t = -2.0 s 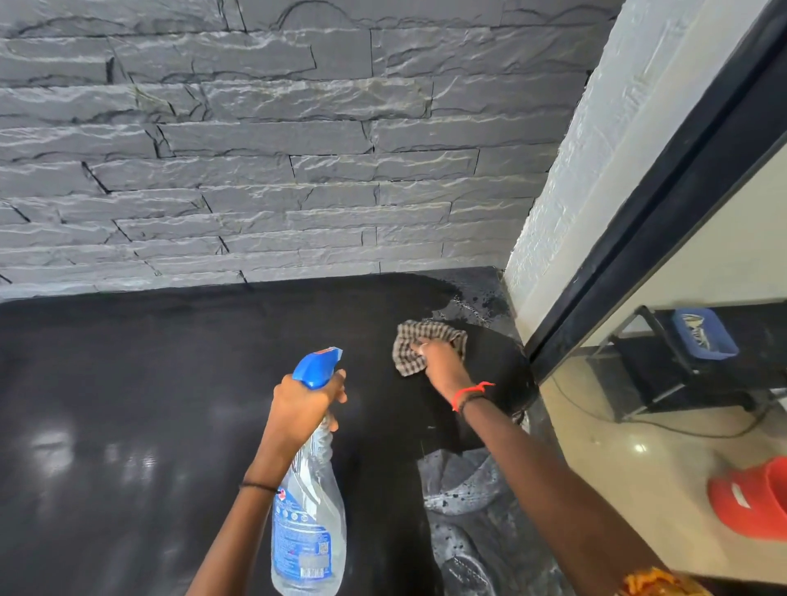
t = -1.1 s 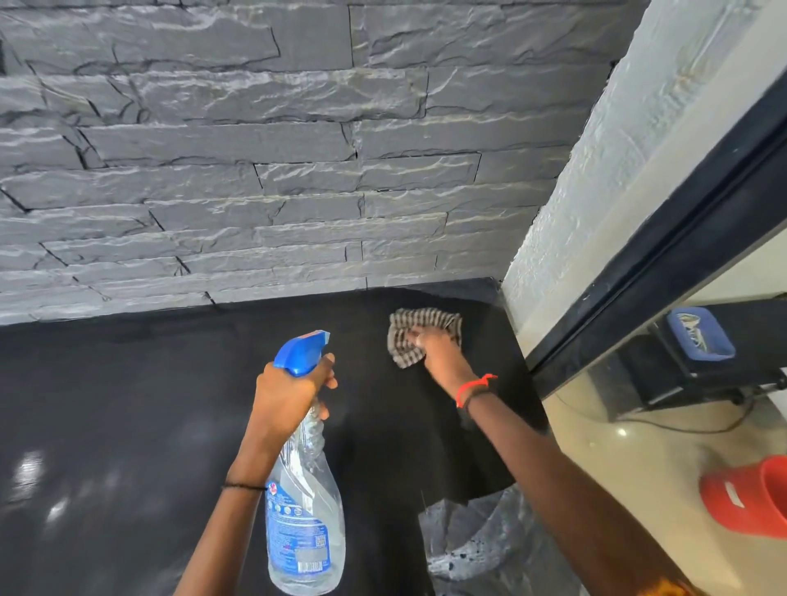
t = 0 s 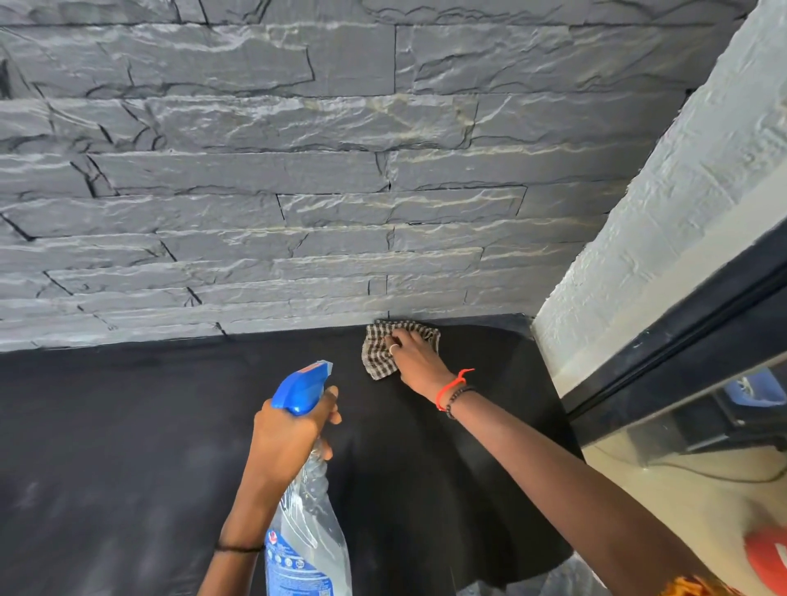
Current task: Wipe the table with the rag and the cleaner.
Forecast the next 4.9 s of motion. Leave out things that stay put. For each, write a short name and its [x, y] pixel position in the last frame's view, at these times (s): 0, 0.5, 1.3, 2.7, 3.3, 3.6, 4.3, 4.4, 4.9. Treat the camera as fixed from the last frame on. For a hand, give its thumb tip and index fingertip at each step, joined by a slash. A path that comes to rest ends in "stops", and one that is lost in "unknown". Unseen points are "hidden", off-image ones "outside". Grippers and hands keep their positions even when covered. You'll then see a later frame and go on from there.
clear spray bottle with blue nozzle: [306, 506] [328, 501] [354, 514] outside outside outside outside outside outside
checkered rag: [397, 345] [512, 326] [500, 438] [448, 516] [589, 521] [591, 527] [589, 529] [588, 530] outside
left hand: [333, 388]/[331, 405] [354, 389]/[353, 412] [377, 392]/[378, 408] [365, 545]/[362, 582] outside outside outside outside outside
right hand: [407, 355]/[392, 330] [517, 331]/[511, 322] [530, 503]/[494, 444] [463, 543]/[437, 532] [626, 560]/[578, 506] [610, 544]/[587, 523] [622, 550]/[584, 504] [621, 552]/[583, 508] outside

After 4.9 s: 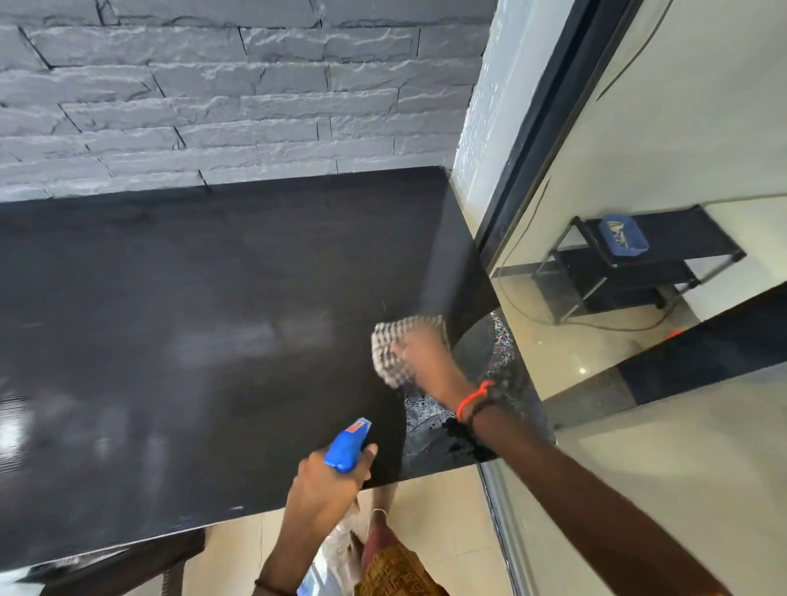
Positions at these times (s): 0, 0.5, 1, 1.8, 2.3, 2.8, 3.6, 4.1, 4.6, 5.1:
clear spray bottle with blue nozzle: [334, 547] [321, 544] [307, 551] outside outside [277, 516] [275, 415] [272, 362] [266, 334] [255, 329]
checkered rag: [407, 348] [494, 339] [404, 426] [434, 435] [474, 372] [516, 414] [420, 376] [422, 215] [355, 318] [365, 191]
left hand: [374, 444]/[365, 477] [356, 436]/[353, 467] [344, 433]/[344, 468] [331, 472]/[329, 496] [323, 464]/[322, 485] [297, 389]/[296, 406] [288, 313]/[290, 341] [273, 282]/[276, 303] [247, 253]/[253, 261] [231, 258]/[239, 259]
right hand: [414, 350]/[400, 340] [515, 359]/[489, 336] [425, 454]/[391, 431] [452, 478]/[421, 441] [479, 382]/[465, 368] [531, 447]/[509, 415] [456, 431]/[410, 392] [428, 225]/[415, 221] [378, 334]/[351, 337] [370, 198]/[361, 197]

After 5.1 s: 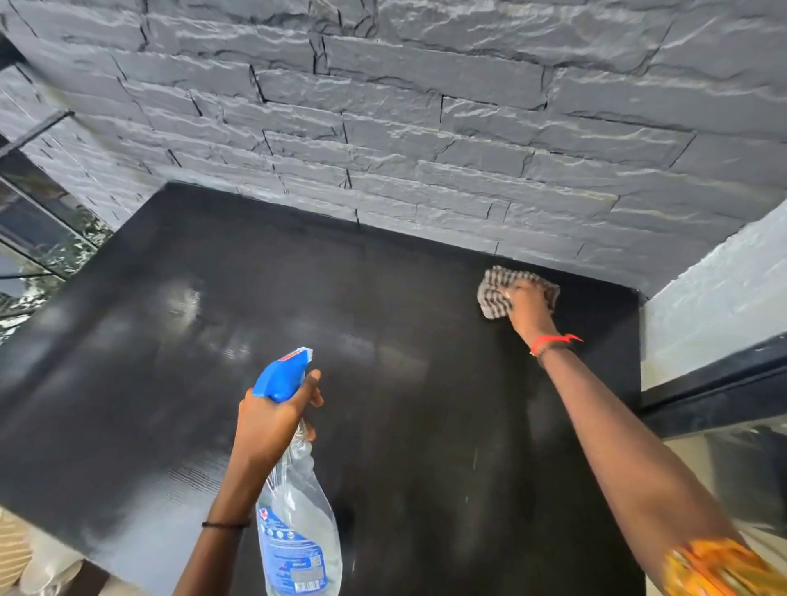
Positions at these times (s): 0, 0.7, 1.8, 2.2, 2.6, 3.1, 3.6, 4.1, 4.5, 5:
clear spray bottle with blue nozzle: [295, 485] [229, 541] outside outside outside outside outside outside outside outside
checkered rag: [514, 292] [471, 509] [299, 451] [223, 587] [360, 377] [218, 430] [345, 264] [185, 369] [267, 247] [75, 385]
left hand: [315, 370]/[319, 385] [247, 402]/[249, 419] outside outside outside outside outside outside outside outside
right hand: [516, 304]/[506, 296] [488, 547]/[458, 503] [293, 476]/[290, 465] outside [364, 401]/[362, 389] [229, 468]/[210, 440] [343, 278]/[344, 273] [200, 400]/[178, 379] [270, 256]/[272, 259] [89, 392]/[70, 386]

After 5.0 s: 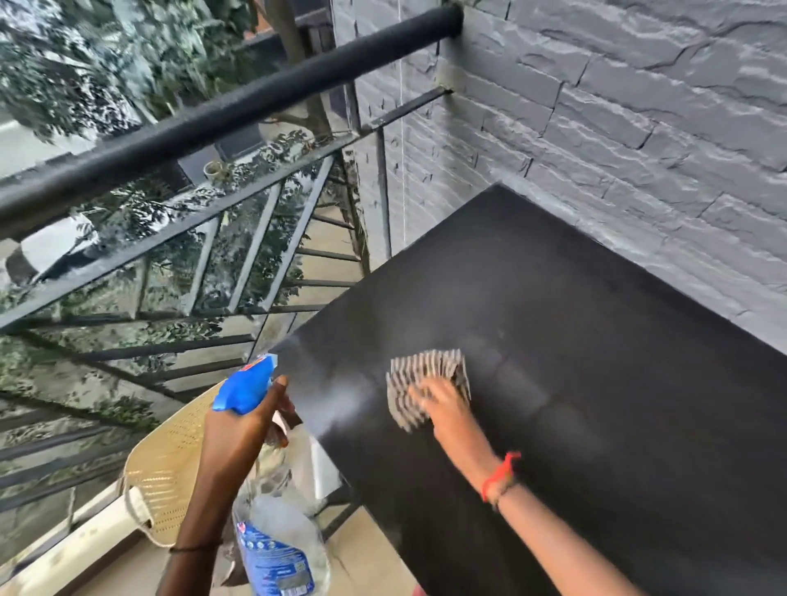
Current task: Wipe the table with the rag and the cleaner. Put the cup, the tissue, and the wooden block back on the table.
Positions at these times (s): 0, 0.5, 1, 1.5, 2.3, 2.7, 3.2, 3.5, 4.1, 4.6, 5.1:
clear spray bottle with blue nozzle: [271, 494] [180, 539] [137, 588] outside outside [66, 560] [108, 491] [146, 476] [164, 473] [163, 480] [160, 482]
checkered rag: [425, 385] [499, 396] [397, 519] [451, 563] outside [304, 516] [226, 442] [238, 439] [257, 437] [243, 439] [248, 439]
left hand: [283, 378]/[287, 411] [188, 413]/[199, 440] [153, 452]/[154, 487] [174, 479]/[183, 513] [102, 511]/[96, 541] [42, 501]/[48, 511] [99, 445]/[100, 449] [127, 450]/[134, 449] [161, 453]/[148, 444] [166, 461]/[135, 454] [170, 508]/[122, 497]
right hand: [441, 401]/[417, 381] [513, 446]/[486, 404] [414, 565]/[376, 536] [438, 565]/[426, 480] outside [270, 548]/[286, 522] [188, 451]/[217, 440] [210, 446]/[229, 437] [243, 444]/[255, 439] [260, 437]/[254, 443] [231, 472]/[227, 454]

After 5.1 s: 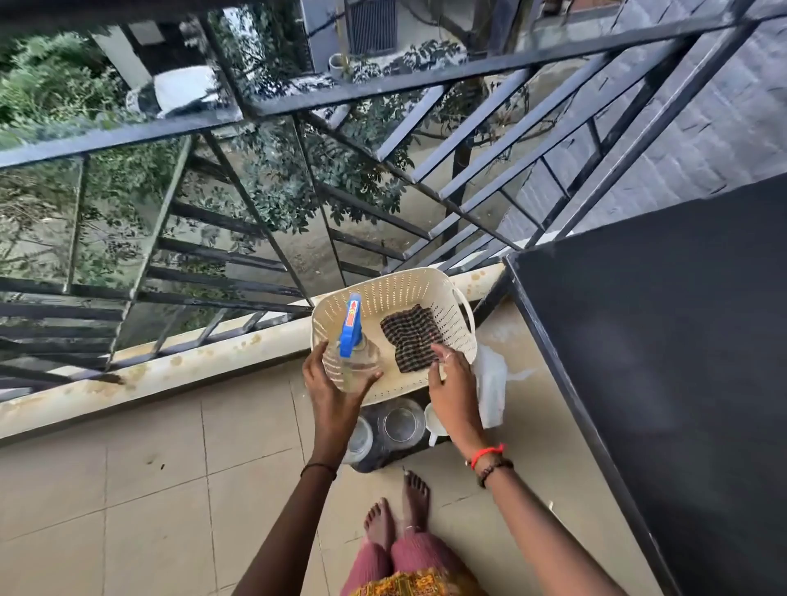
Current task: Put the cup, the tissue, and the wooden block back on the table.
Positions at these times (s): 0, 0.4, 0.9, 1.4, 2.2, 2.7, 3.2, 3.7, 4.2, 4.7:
clear drinking glass: [357, 441] [357, 441] [348, 438] [344, 463] [443, 522] outside outside outside outside outside
clear patterned drinking glass: [401, 423] [401, 423] [396, 423] [400, 441] [540, 559] outside outside outside outside outside
left hand: [379, 374]/[330, 342] [327, 430]/[305, 421] [333, 443]/[337, 448] [320, 475]/[332, 483] [418, 519]/[400, 531] outside outside outside outside outside
right hand: [436, 366]/[432, 346] [387, 446]/[428, 399] [381, 454]/[411, 402] [381, 468]/[412, 414] [517, 595]/[582, 504] outside outside outside outside outside

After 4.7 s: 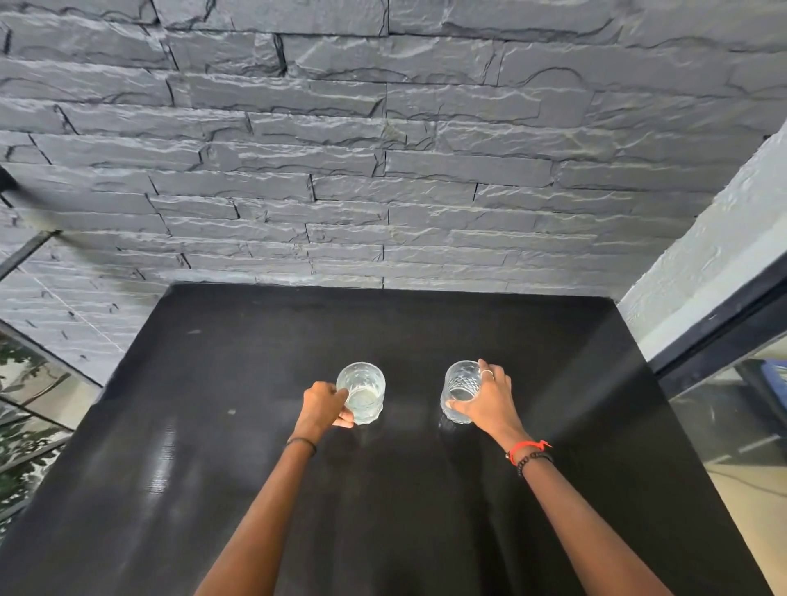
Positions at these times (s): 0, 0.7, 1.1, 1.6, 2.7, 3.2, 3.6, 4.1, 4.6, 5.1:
left hand: [337, 398]/[346, 406] [318, 384]/[315, 416] [230, 480]/[226, 486] outside outside outside outside outside outside outside
right hand: [447, 401]/[484, 361] [439, 385]/[484, 353] [402, 435]/[447, 390] outside/[308, 546] outside outside outside outside outside outside

